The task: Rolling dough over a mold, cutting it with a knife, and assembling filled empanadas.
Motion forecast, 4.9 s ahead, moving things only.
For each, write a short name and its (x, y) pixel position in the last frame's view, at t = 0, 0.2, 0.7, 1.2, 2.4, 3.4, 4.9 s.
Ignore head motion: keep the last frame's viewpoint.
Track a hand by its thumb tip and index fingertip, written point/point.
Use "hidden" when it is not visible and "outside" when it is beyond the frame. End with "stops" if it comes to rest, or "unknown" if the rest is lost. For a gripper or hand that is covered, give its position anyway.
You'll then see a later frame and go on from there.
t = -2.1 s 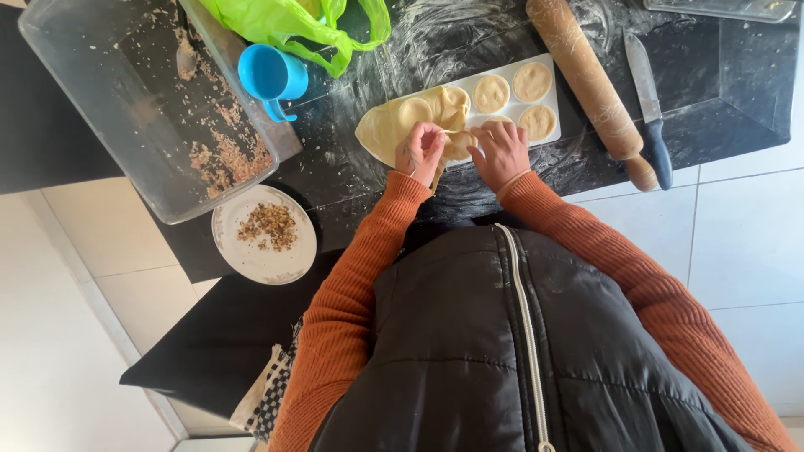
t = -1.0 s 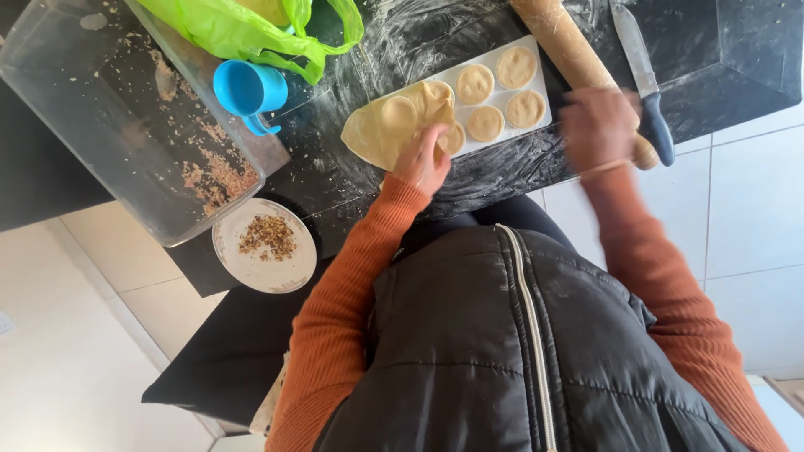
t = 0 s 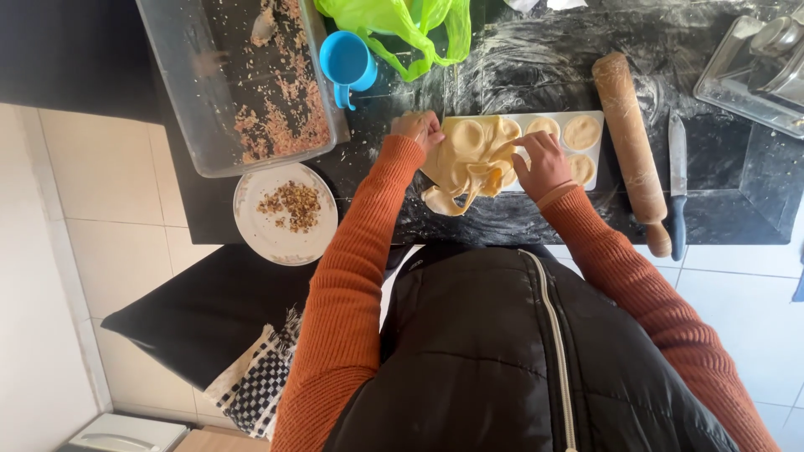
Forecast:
left hand: (442, 133)/(434, 129) (443, 133)/(435, 132) (447, 122)/(437, 116) (449, 134)/(443, 129) (450, 124)/(443, 120) (448, 122)/(441, 118) (451, 145)/(448, 145)
right hand: (514, 155)/(515, 143) (513, 159)/(515, 147) (512, 163)/(512, 154) (514, 164)/(515, 155) (516, 165)/(518, 155) (521, 165)/(522, 153) (476, 163)/(477, 139)

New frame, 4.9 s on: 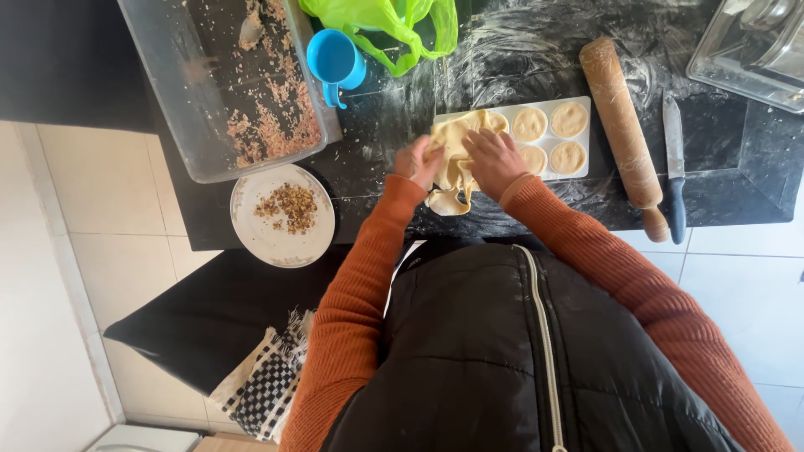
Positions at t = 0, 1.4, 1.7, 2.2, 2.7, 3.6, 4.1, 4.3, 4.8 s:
sheet of dough: (457, 153) (481, 152) (487, 152) (500, 159) (515, 144) (510, 145) (521, 137) (520, 134) (524, 117)
left hand: (440, 147)/(438, 146) (485, 149)/(483, 142) (454, 141)/(455, 135) (467, 177)/(462, 155) (488, 180)/(477, 169) (510, 162)/(503, 149) (519, 127)/(525, 117) (486, 126)/(489, 117) (485, 155)/(481, 152)
right hand: (467, 163)/(466, 139) (485, 159)/(488, 137) (507, 160)/(504, 145) (526, 161)/(519, 148) (550, 142)/(546, 130) (524, 163)/(527, 142) (532, 137)/(538, 131) (542, 128)/(543, 121) (550, 100)/(550, 93)

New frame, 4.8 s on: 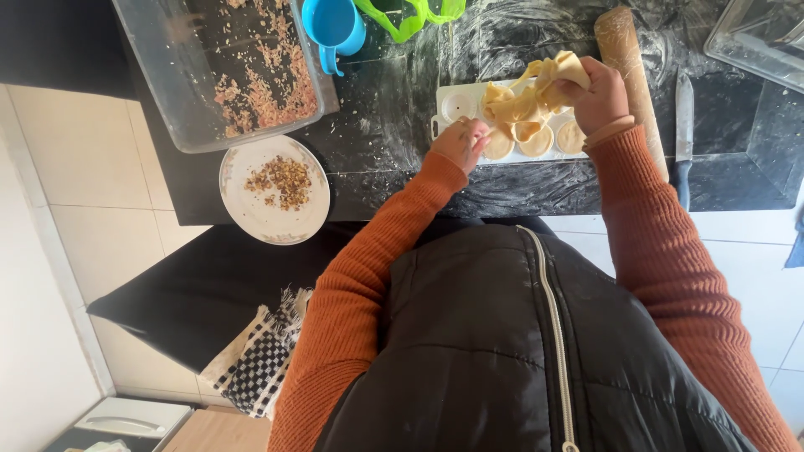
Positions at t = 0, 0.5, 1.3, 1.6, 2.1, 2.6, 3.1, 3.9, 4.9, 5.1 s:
sheet of dough: (530, 98) (524, 96) (539, 87) (545, 88) (550, 70) (570, 60) (536, 100) (507, 167) (446, 196) (436, 200)
left hand: (487, 138)/(483, 134) (495, 128)/(487, 129) (512, 131)/(499, 116) (515, 128)/(510, 101) (516, 95)/(495, 65) (486, 101)/(480, 91) (491, 79)/(513, 82) (438, 168)/(456, 167) (418, 204)/(409, 188) (419, 204)/(407, 188)
right hand: (559, 81)/(559, 73) (544, 78)/(547, 64) (563, 72)/(567, 54) (563, 76)/(569, 57) (574, 66)/(579, 47) (574, 69)/(579, 45) (559, 99)/(555, 82) (529, 170)/(518, 165) (485, 207)/(476, 188) (456, 194)/(439, 182)

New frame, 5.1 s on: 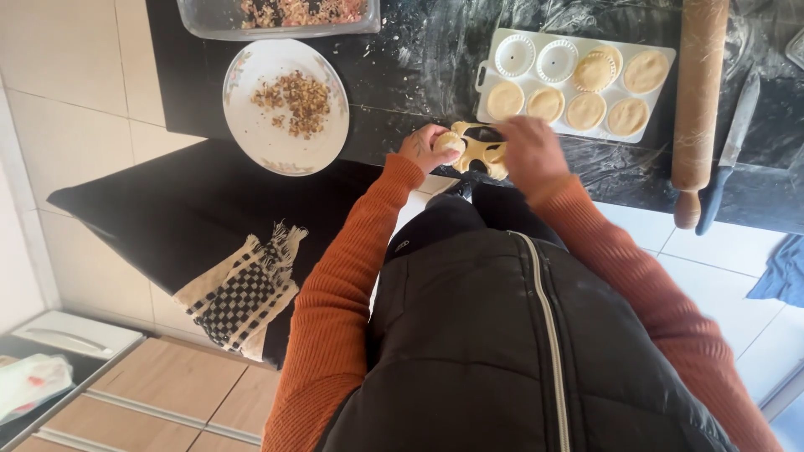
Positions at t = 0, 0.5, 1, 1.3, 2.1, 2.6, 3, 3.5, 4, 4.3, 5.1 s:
sheet of dough: (481, 151) (472, 157) (477, 156) (479, 154) (496, 143) (506, 140) (502, 142) (503, 145) (510, 144) (521, 142) (561, 182)
round crimped empanada: (448, 146) (446, 147) (447, 146) (449, 145) (441, 149) (447, 152) (428, 148) (425, 146) (422, 140) (455, 136) (608, 133)
left hand: (458, 153)/(447, 134) (453, 156)/(442, 133) (458, 152)/(450, 134) (460, 150)/(455, 136) (453, 155)/(440, 140) (454, 164)/(442, 142) (444, 155)/(434, 145) (436, 145)/(427, 140) (433, 139)/(428, 129) (454, 136)/(460, 117) (594, 136)/(620, 97)
right hand: (510, 145)/(497, 127) (467, 135)/(458, 131) (462, 132)/(466, 130) (466, 130)/(468, 128) (468, 166)/(462, 140) (468, 168)/(464, 140) (480, 161)/(470, 144) (473, 171)/(463, 153) (455, 183)/(450, 153) (481, 145)/(480, 123) (602, 149)/(599, 133)

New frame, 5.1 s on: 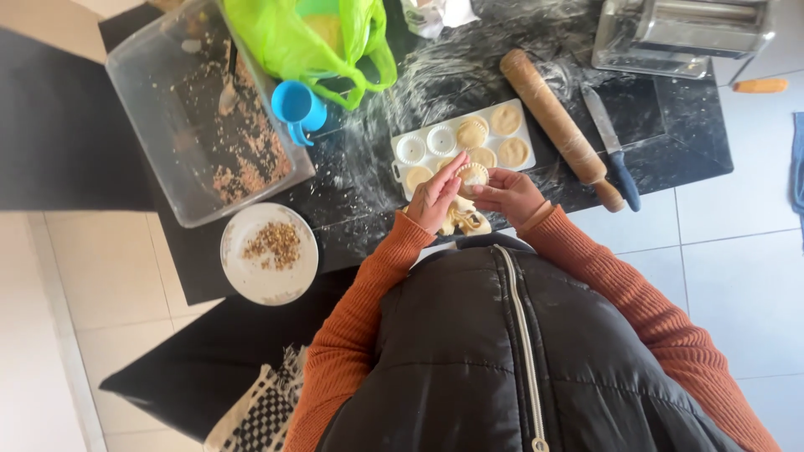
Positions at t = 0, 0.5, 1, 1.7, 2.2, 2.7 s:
round crimped empanada: (472, 176) (477, 184) (479, 187) (488, 174) (496, 166) (492, 171)
left hand: (459, 183)/(460, 153) (467, 173)/(471, 157) (465, 179)/(472, 165) (469, 189)/(469, 167) (475, 199)/(477, 179) (471, 191)/(470, 165)
right hand: (479, 187)/(474, 178) (481, 191)/(477, 181) (485, 195)/(478, 182) (494, 178)/(488, 171) (506, 169)/(500, 159) (501, 175)/(495, 164)

